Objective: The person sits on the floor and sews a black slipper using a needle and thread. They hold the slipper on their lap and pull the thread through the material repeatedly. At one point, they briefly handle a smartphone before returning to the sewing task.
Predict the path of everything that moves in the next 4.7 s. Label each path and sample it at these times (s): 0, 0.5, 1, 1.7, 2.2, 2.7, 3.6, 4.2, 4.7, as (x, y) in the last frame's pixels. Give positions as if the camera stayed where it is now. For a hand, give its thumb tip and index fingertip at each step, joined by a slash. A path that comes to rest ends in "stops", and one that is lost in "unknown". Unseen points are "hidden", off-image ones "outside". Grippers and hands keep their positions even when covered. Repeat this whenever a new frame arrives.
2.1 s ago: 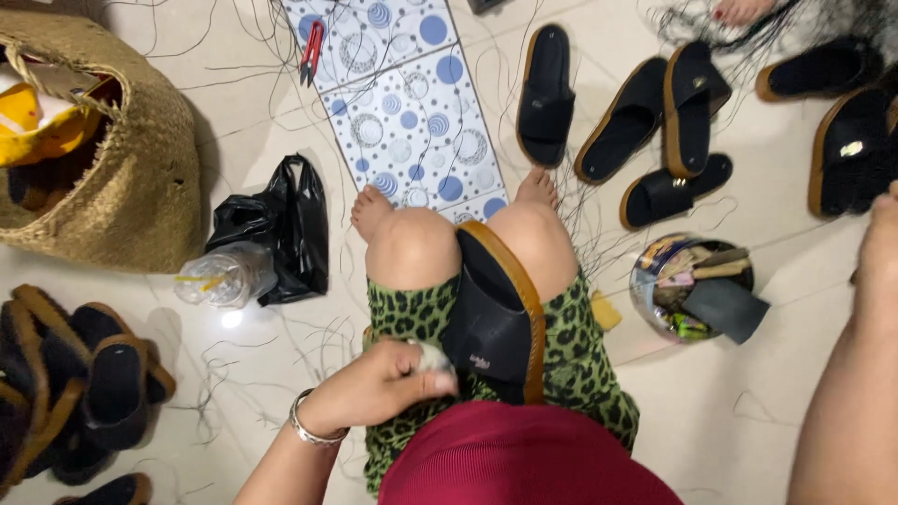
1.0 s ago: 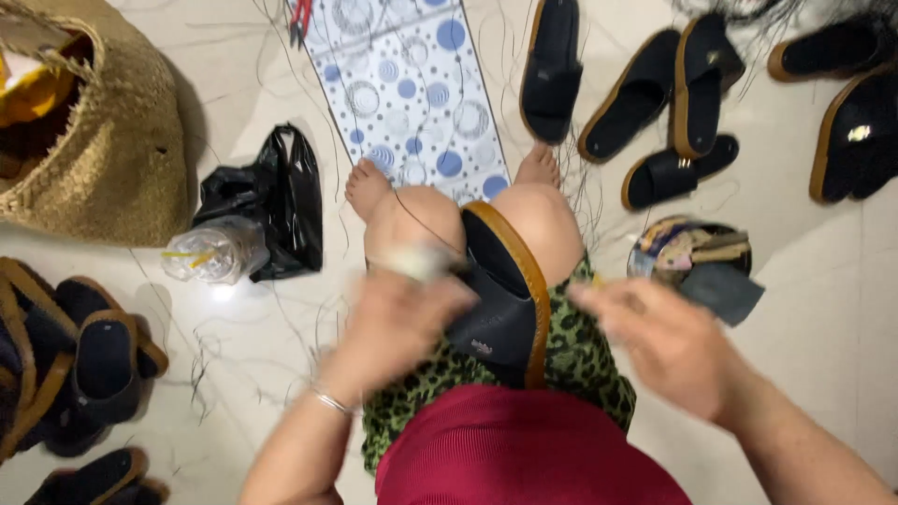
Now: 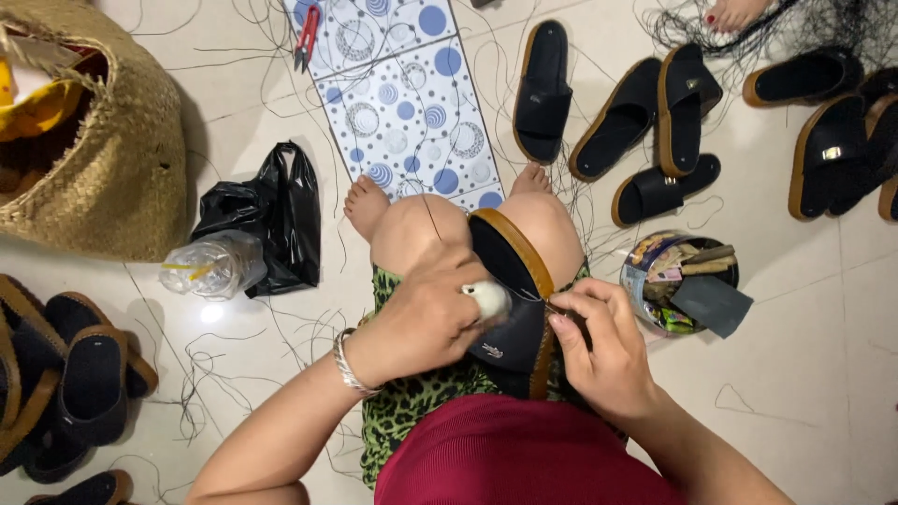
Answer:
black slipper with tan sole: (512, 302) (517, 293) (515, 303) (500, 299) (493, 311) (487, 301) (492, 328) (506, 289) (523, 261)
sewing needle awl: (542, 300) (566, 323) hidden hidden hidden (619, 241) (535, 315) (533, 275) hidden
black sewing thread: (431, 222) (442, 225) (451, 227) (506, 247) (554, 265) hidden hidden hidden hidden
left hand: (488, 303)/(485, 314) (516, 327)/(536, 303) (477, 290)/(478, 264) (472, 315)/(453, 295) (499, 307)/(452, 303) (261, 256)/(235, 263) (518, 287)/(493, 276) (509, 330)/(516, 312) (536, 302)/(524, 287)
right hand: (559, 319)/(558, 297) (582, 337)/(574, 293) (585, 308)/(577, 305) (709, 267)/(677, 231) (594, 317)/(578, 364) (645, 295)/(627, 242) (552, 327)/(547, 313) (545, 296)/(566, 288) (571, 283)/(559, 252)

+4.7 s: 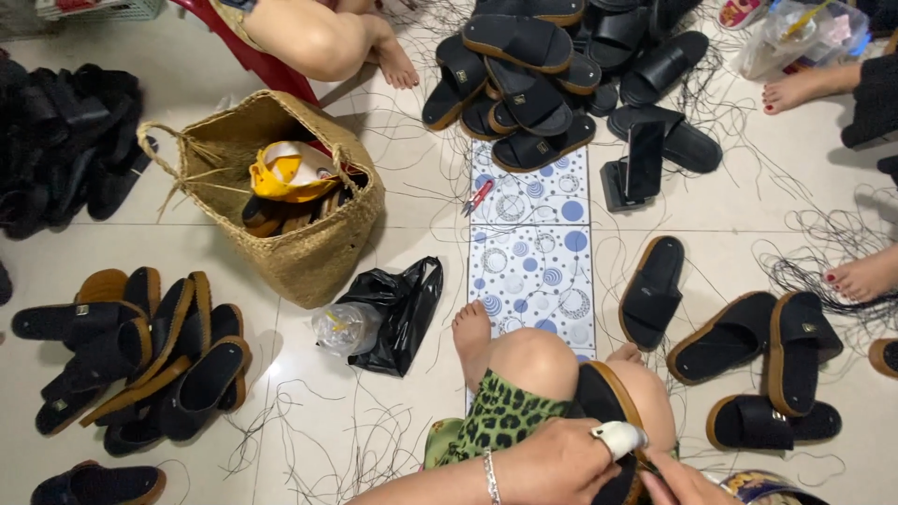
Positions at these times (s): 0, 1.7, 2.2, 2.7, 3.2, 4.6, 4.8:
black slipper with tan sole: (610, 428) (577, 354) (569, 420) stops
sewing needle awl: hidden hidden (691, 432) (680, 415) (667, 394) (594, 400) (604, 407)
black sewing thread: hidden hidden hidden (531, 345) (623, 383) hidden hidden
left hand: (618, 469)/(608, 451) (675, 420)/(668, 418) (548, 443)/(571, 452) (490, 255)/(508, 254) (408, 325)/(404, 336) (587, 411)/(558, 394) (561, 369)/(553, 361)
right hand: (650, 481)/(643, 441) (730, 429)/(727, 392) (695, 447)/(704, 413) (663, 427)/(646, 471) (682, 452)/(673, 395) (610, 420)/(615, 390) (609, 422)/(615, 387)

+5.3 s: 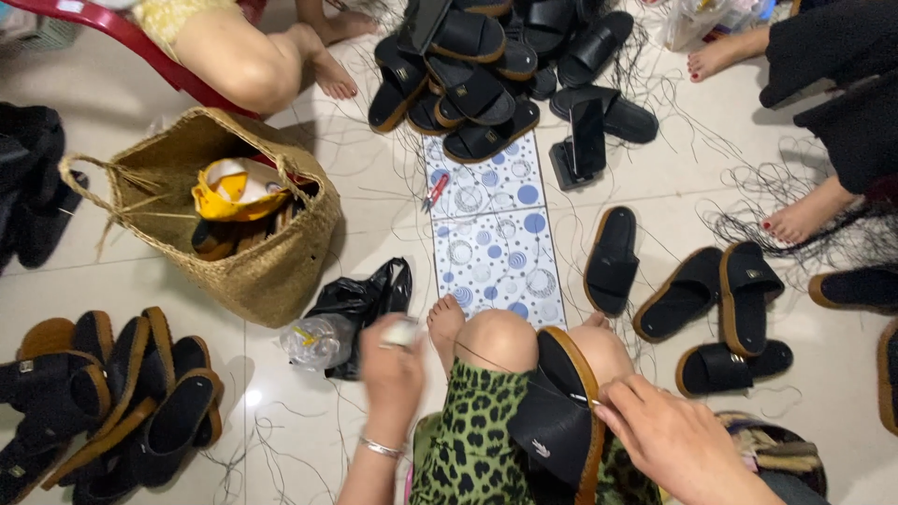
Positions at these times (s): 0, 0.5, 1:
black sewing thread: (484, 359) (478, 350) (554, 395)
left hand: (414, 328)/(406, 314) (552, 416)/(539, 420) (561, 401)/(565, 400)

